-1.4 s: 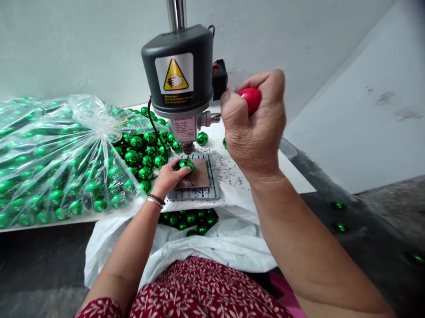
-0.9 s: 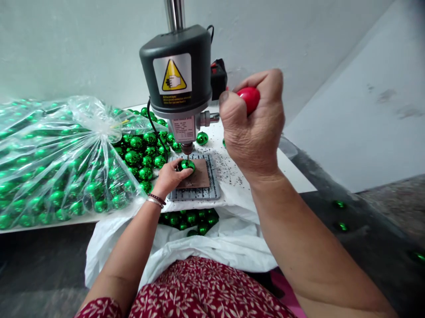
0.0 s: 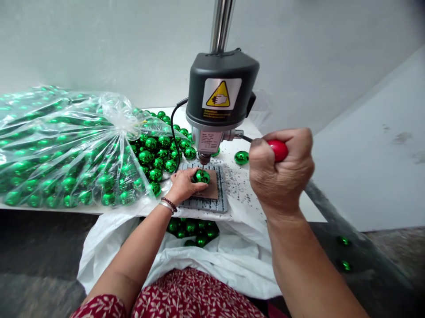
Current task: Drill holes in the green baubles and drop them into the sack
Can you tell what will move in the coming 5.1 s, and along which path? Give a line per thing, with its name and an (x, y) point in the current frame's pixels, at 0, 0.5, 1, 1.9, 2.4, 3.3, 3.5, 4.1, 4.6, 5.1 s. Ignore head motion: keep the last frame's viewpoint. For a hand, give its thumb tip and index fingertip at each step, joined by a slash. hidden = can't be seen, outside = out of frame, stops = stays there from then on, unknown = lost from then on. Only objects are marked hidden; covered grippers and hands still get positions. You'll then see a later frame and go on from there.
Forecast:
drill press lever with red knob: (276, 150) (266, 166) (278, 145) (286, 105) (285, 104) (285, 108) (285, 109) (286, 115) (282, 134) (272, 156)
shiny green bauble: hidden hidden hidden hidden (173, 165) (194, 173) (195, 173) (201, 177) stops
left hand: (206, 185)/(202, 174) (206, 185)/(203, 173) (206, 186)/(203, 176) (173, 168)/(171, 163) (178, 172)/(176, 157) (200, 177)/(194, 167) (200, 178)/(195, 166) (206, 184)/(203, 169) stops
right hand: (258, 140)/(264, 147) (251, 156)/(254, 159) (257, 136)/(261, 140) (256, 99)/(269, 103) (258, 98)/(269, 105) (264, 99)/(268, 109) (265, 100)/(269, 109) (263, 105)/(271, 113) (260, 127)/(268, 131) (253, 147)/(260, 152)

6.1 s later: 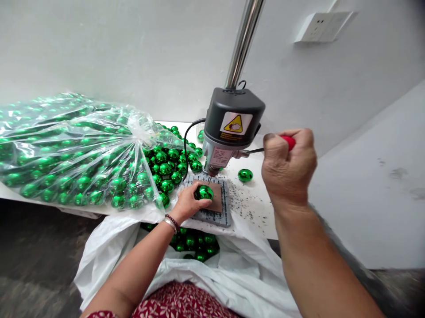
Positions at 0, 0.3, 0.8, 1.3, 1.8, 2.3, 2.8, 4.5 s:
drill press lever with red knob: (287, 142) (287, 143) (287, 146) (286, 148) (286, 153) (289, 126) (290, 126) (290, 142)
shiny green bauble: (205, 193) (195, 232) hidden hidden hidden hidden hidden hidden
shiny green bauble: hidden hidden hidden (190, 184) (195, 188) (199, 190) (198, 187) (207, 189)
left hand: (210, 202)/(208, 189) (195, 210)/(194, 195) (173, 190)/(171, 181) (189, 183)/(188, 178) (199, 192)/(196, 181) (203, 198)/(201, 181) (203, 191)/(198, 179) (210, 198)/(209, 180)
right hand: (268, 137)/(273, 141) (266, 137)/(273, 139) (268, 139)/(274, 141) (268, 142)/(274, 145) (270, 142)/(275, 147) (273, 118)/(277, 127) (269, 118)/(282, 127) (271, 132)/(277, 140)

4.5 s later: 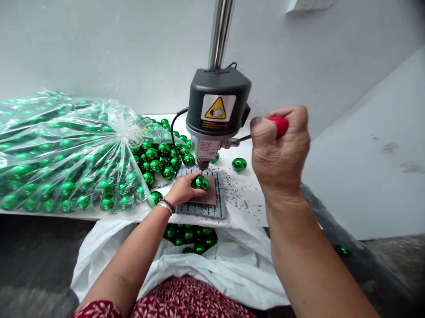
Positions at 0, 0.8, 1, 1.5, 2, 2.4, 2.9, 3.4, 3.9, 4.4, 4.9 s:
drill press lever with red knob: (278, 126) (270, 154) (268, 158) (260, 171) (266, 159) (274, 127) (273, 136) stops
shiny green bauble: (200, 184) (200, 184) (200, 184) (200, 184) (200, 184) (192, 198) hidden hidden hidden hidden hidden
shiny green bauble: hidden hidden hidden hidden hidden hidden hidden (170, 172) (173, 179) (179, 180) (187, 181)
left hand: (203, 193)/(201, 174) (203, 193)/(202, 175) (204, 194)/(203, 176) (204, 193)/(204, 179) (204, 193)/(203, 180) (197, 210)/(196, 192) (166, 180)/(172, 170) (168, 180)/(170, 165) (169, 169)/(173, 166) (175, 171)/(182, 177) (191, 181)/(188, 175)
right hand: (257, 117)/(264, 126) (252, 143)/(259, 150) (250, 148)/(257, 153) (244, 162)/(251, 161) (249, 150)/(255, 153) (254, 121)/(262, 126) (251, 128)/(259, 132) (252, 129)/(260, 133) stops

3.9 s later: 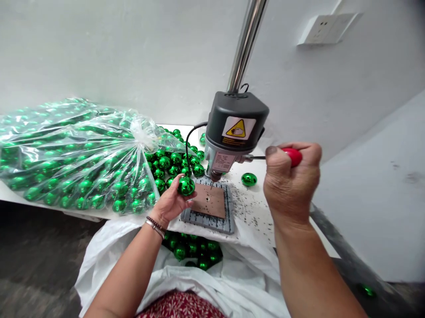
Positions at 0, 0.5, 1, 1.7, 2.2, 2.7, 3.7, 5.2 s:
drill press lever with red knob: (292, 157) (292, 157) (293, 157) (293, 158) (293, 157) (295, 132) (290, 117) (287, 113)
shiny green bauble: (186, 186) (191, 189) (197, 191) (200, 190) (204, 191) (202, 192) stops
left hand: (183, 177)/(186, 174) (188, 179)/(193, 186) (203, 190)/(199, 184) (208, 194)/(204, 184) (213, 201)/(208, 184) (210, 197)/(208, 188) (208, 190)/(205, 186) (209, 192)/(205, 187)
right hand: (271, 148)/(278, 151) (273, 148)/(279, 152) (274, 148)/(279, 152) (275, 148)/(280, 151) (275, 147)/(278, 150) (272, 124)/(282, 135) (274, 109)/(285, 123) (280, 104)/(273, 110)

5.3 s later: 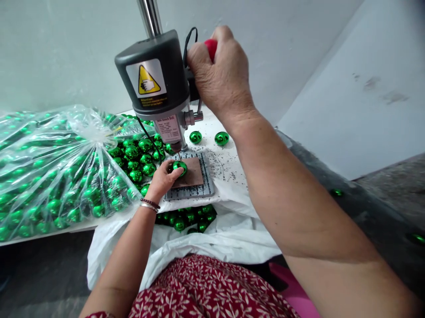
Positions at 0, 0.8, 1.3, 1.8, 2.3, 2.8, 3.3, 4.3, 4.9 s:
drill press lever with red knob: (211, 49) (211, 49) (214, 59) (221, 124) (219, 146) (216, 76) (220, 79) (216, 77) (217, 76)
shiny green bauble: (178, 170) (182, 169) (186, 169) (186, 169) (187, 169) (184, 174) (188, 242) hidden hidden
shiny green bauble: hidden hidden hidden hidden hidden hidden (150, 170) (173, 172) (180, 167)
left hand: (182, 168)/(178, 163) (187, 172)/(182, 161) (190, 175)/(185, 163) (190, 175)/(186, 165) (189, 176)/(186, 164) (189, 181)/(184, 169) (151, 175)/(151, 166) (178, 173)/(174, 166) (184, 172)/(180, 161)
right hand: (196, 40)/(199, 54) (195, 42)/(210, 56) (195, 55)/(208, 69) (206, 119)/(211, 124) (203, 141)/(210, 141) (197, 81)/(206, 87) (198, 79)/(208, 82) (196, 77)/(210, 78) (195, 75)/(211, 78)

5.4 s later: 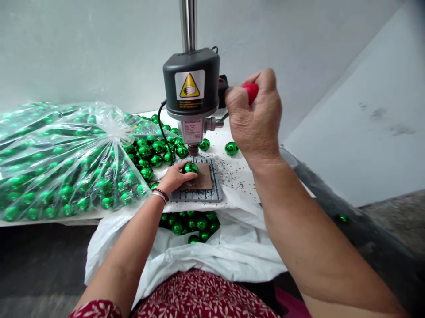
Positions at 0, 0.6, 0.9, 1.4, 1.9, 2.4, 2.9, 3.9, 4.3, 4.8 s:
drill press lever with red knob: (250, 92) (249, 92) (248, 93) (249, 96) (246, 132) (236, 157) (249, 101) (249, 103) (248, 103) (246, 79)
shiny green bauble: (190, 169) (188, 167) (193, 169) (195, 170) (195, 171) (194, 172) (192, 186) hidden hidden hidden
shiny green bauble: hidden hidden hidden hidden hidden hidden hidden (176, 177) (179, 171) (185, 170)
left hand: (197, 175)/(192, 163) (194, 170)/(192, 163) (199, 177)/(194, 161) (200, 175)/(195, 162) (201, 177)/(196, 165) (200, 178)/(196, 165) (198, 195)/(195, 173) (174, 174)/(176, 171) (183, 169)/(181, 164) (190, 169)/(184, 164)
right hand: (230, 91)/(244, 93) (230, 89)/(246, 94) (228, 88)/(243, 94) (230, 95)/(239, 100) (231, 127)/(238, 131) (225, 150)/(230, 150) (231, 97)/(241, 102) (228, 101)/(242, 105) (230, 95)/(237, 102) (228, 78)/(243, 83)

